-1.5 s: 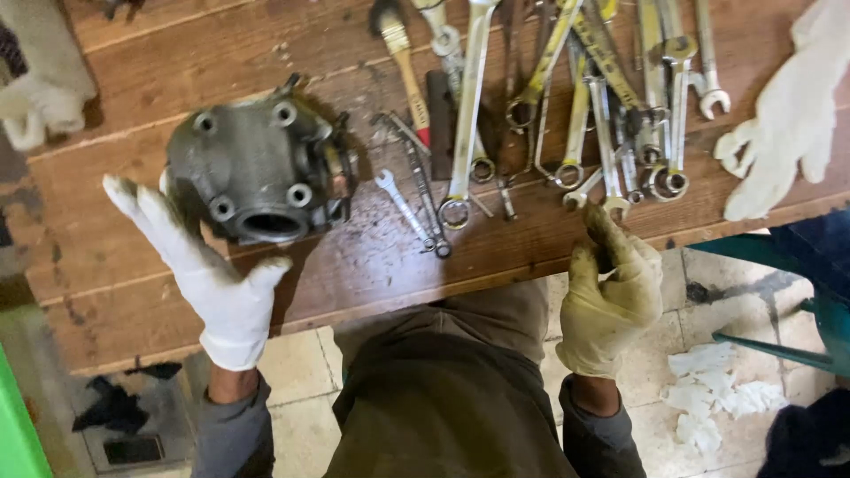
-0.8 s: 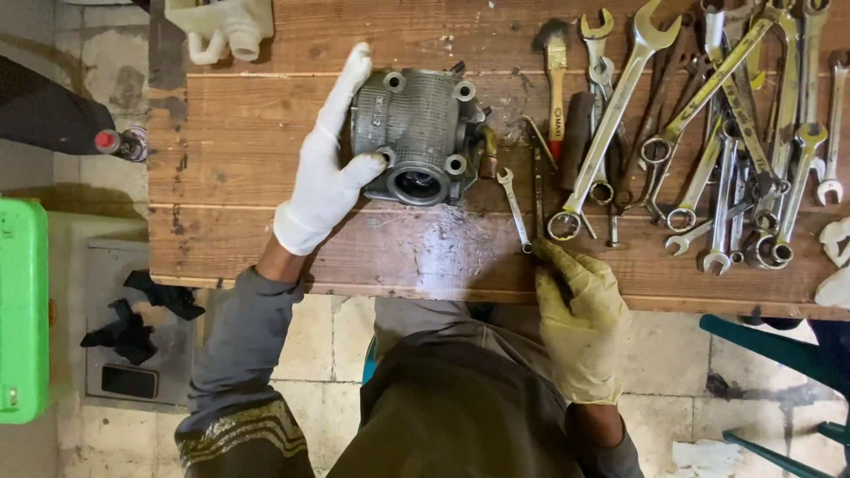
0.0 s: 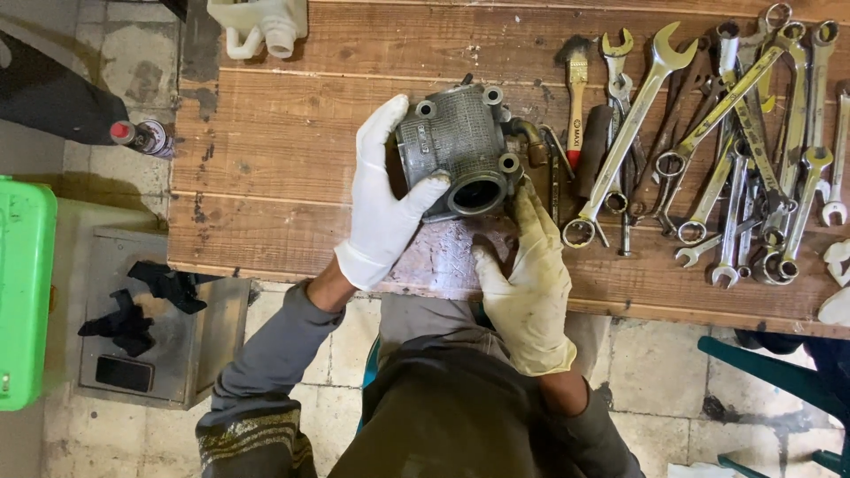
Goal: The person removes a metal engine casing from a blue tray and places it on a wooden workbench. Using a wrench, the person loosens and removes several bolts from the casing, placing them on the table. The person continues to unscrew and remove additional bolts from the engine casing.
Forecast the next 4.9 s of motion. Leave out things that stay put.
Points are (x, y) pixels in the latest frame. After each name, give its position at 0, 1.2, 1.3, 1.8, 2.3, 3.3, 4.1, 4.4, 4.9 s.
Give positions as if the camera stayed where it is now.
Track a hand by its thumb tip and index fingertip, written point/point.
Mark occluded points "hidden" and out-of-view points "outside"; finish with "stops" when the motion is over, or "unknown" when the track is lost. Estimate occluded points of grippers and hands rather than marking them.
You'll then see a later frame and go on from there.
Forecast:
open cylinder head with curved pipe: (458, 150) (460, 86) (460, 81) (457, 60) (458, 51) (471, 43) (456, 52) (454, 55) (467, 65)
left hand: (444, 178)/(400, 104) (439, 93)/(403, 22) (439, 88)/(402, 19) (438, 65)/outside (390, 39)/outside (468, 82)/outside (401, 35)/outside (403, 42)/outside (424, 102)/(417, 3)
right hand: (482, 251)/(525, 192) (483, 203)/(517, 140) (488, 196)/(516, 138) (474, 187)/(518, 116) (458, 186)/(514, 105) (465, 207)/(509, 142) (459, 212)/(507, 147) (459, 203)/(508, 120) (473, 175)/(540, 94)

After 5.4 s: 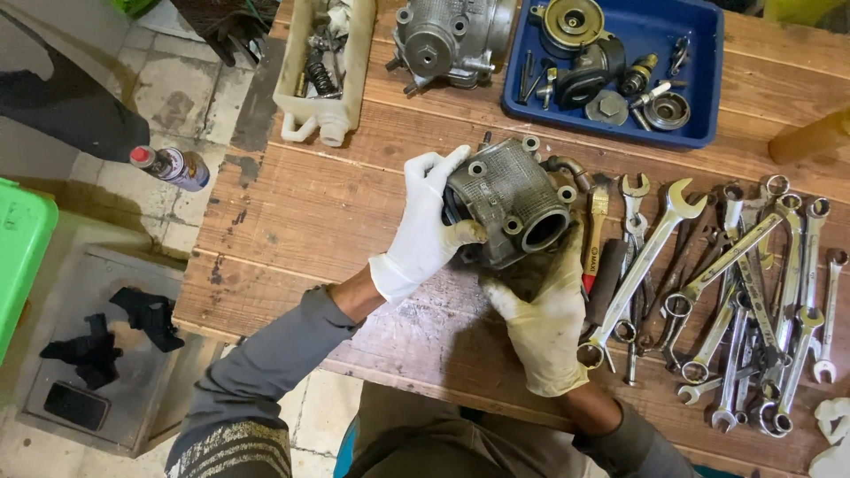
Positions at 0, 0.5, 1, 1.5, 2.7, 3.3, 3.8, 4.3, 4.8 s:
open cylinder head with curved pipe: (511, 203) (521, 203) (521, 204) (525, 204) (521, 200) (533, 201) (528, 205) (530, 204) (505, 192)
left hand: (492, 240)/(463, 146) (472, 205)/(468, 160) (474, 207)/(470, 156) (485, 220)/(484, 164) (338, 61)/(300, 22) (472, 258)/(462, 133) (482, 219)/(497, 133) (495, 213)/(505, 133) (497, 222)/(492, 120)
right hand: (479, 284)/(580, 222) (511, 259)/(603, 192) (526, 256)/(607, 182) (525, 257)/(605, 188) (513, 252)/(603, 184) (521, 321)/(597, 266) (536, 343)/(600, 297) (557, 317)/(642, 255) (505, 250)/(538, 137)

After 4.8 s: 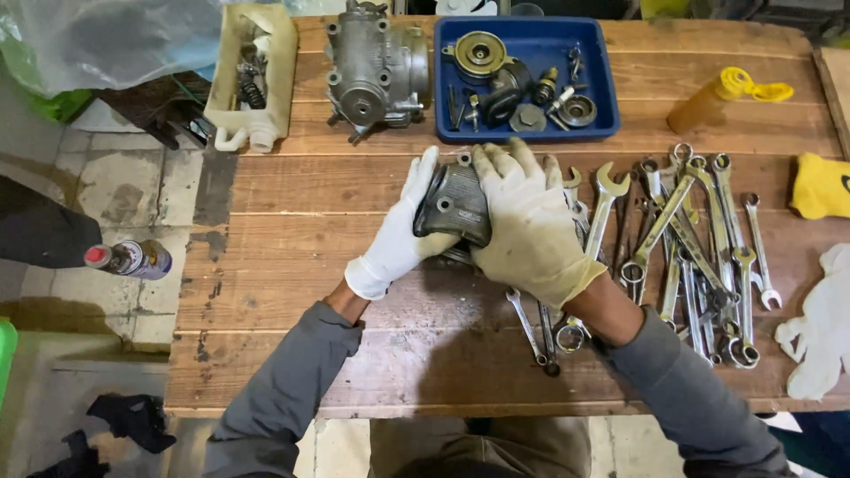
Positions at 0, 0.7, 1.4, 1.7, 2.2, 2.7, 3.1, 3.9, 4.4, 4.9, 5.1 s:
open cylinder head with curved pipe: (458, 206) (451, 209) (497, 184) (586, 40) (559, 38) (555, 44) (549, 37) (555, 40) (557, 30) (557, 30) hidden
metal engine casing with bolted covers: (376, 73) (376, 73) (376, 73) (376, 73) (376, 73) (376, 73) (376, 73) (376, 73) (376, 73) (381, 92) (381, 109)
left hand: (458, 234)/(432, 147) (377, 174)/(395, 140) (394, 166)/(402, 133) (405, 165)/(407, 136) (410, 167)/(408, 136) (416, 165)/(409, 134) (420, 168)/(411, 137) (419, 177)/(408, 143) (395, 112)/(371, 69) (378, 109)/(363, 90) (378, 104)/(352, 92)
right hand: (471, 257)/(474, 153) (484, 218)/(456, 143) (533, 149)/(498, 85) (644, 28)/outside (620, 6)/(616, 25) (602, 29)/outside (572, 33)/outside (543, 23)/outside (568, 85)/outside (700, 379)/(714, 292) (677, 411)/(694, 347)

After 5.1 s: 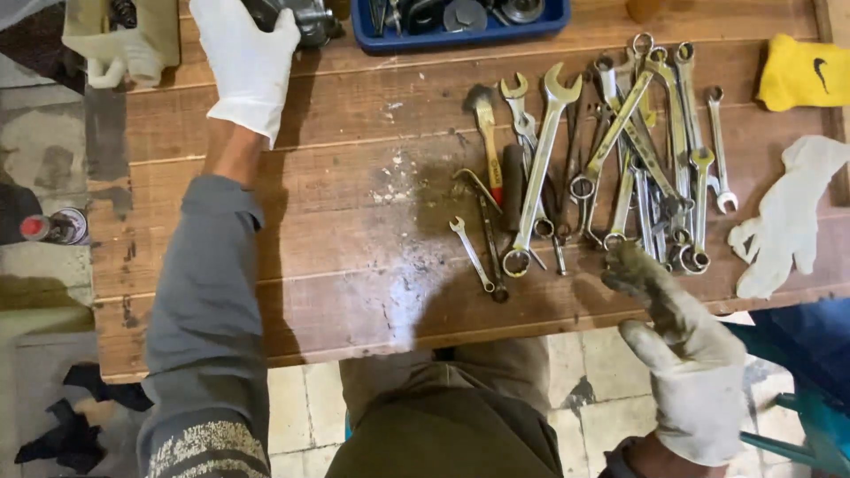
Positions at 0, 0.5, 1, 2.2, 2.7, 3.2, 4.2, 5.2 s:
metal engine casing with bolted covers: (295, 16) (300, 73) (309, 167) (313, 204) (312, 204) (310, 207) (307, 206) (320, 200)
small silver combination wrench: (471, 254) (471, 254) (469, 243) (448, 236) (439, 252) (412, 264) (388, 266) (398, 256)
left hand: (284, 7)/outside (298, 105)/(267, 86) (333, 228)/(292, 211) (352, 259)/(299, 252) (347, 258)/(296, 251) (350, 261)/(288, 249) (351, 259)/(279, 239) (337, 152)/(338, 140)
right hand: (618, 324)/(640, 257) (544, 317)/(551, 271) (476, 276)/(487, 255) (450, 254)/(454, 228) (451, 253)/(452, 237) (431, 285)/(422, 277) (400, 299)/(395, 272) (406, 277)/(406, 269)

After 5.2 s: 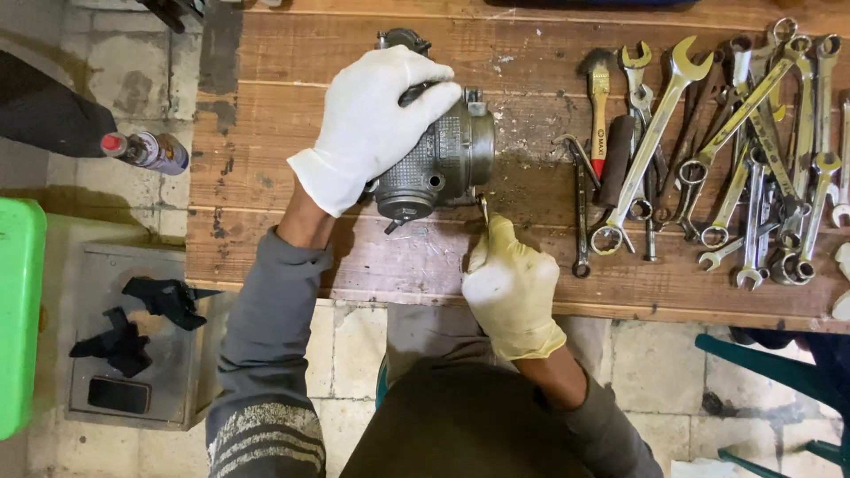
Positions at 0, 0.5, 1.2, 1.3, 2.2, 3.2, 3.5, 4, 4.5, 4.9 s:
small silver combination wrench: (485, 212) (492, 212) (489, 220) (488, 220) (495, 221) (483, 213) (503, 228) (487, 218) (491, 225) (490, 216)
right hand: (490, 234)/(491, 226) (499, 233)/(501, 217) (485, 235)/(503, 251) (484, 233)/(505, 256) (489, 239)/(501, 235) (475, 240)/(484, 232) (495, 249)/(504, 245) (478, 236)/(498, 253) (482, 245)/(490, 248) (485, 238)/(503, 255)

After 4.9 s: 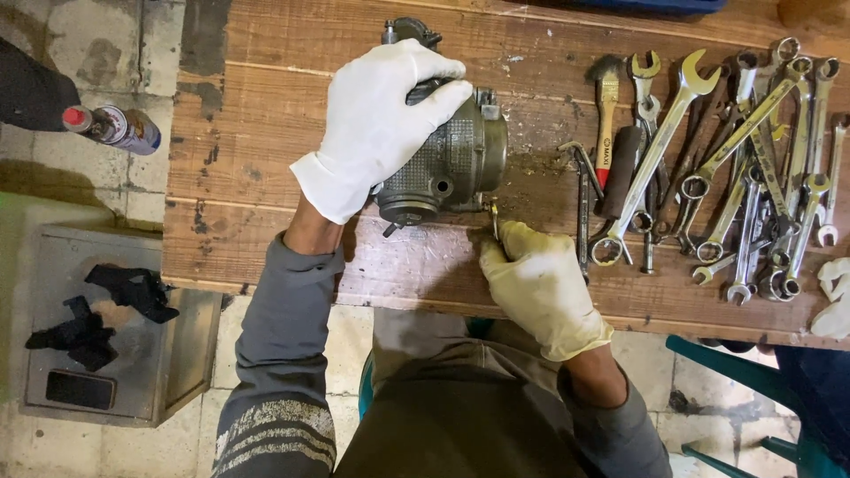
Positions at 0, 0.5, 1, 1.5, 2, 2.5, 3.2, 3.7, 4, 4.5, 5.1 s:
metal engine casing with bolted covers: (437, 134) (437, 134) (438, 134) (438, 135) (437, 135) (434, 135) (438, 138) (448, 101) (447, 92) stops
left hand: (466, 86)/(462, 76) (465, 86)/(461, 75) (464, 86)/(463, 75) (462, 86)/(462, 75) (464, 85)/(462, 75) (462, 86)/(462, 77) (461, 237)/(442, 128) (466, 176)/(449, 83) (464, 172)/(453, 73) stops
right hand: (489, 244)/(508, 263) (480, 235)/(498, 250) (484, 262)/(492, 262) (488, 250)/(502, 271) (491, 237)/(507, 261) (477, 242)/(486, 230) (517, 206)/(517, 181) (497, 154)/(512, 183) (491, 158)/(491, 158) (495, 155)/(492, 160) (498, 155)/(500, 157)

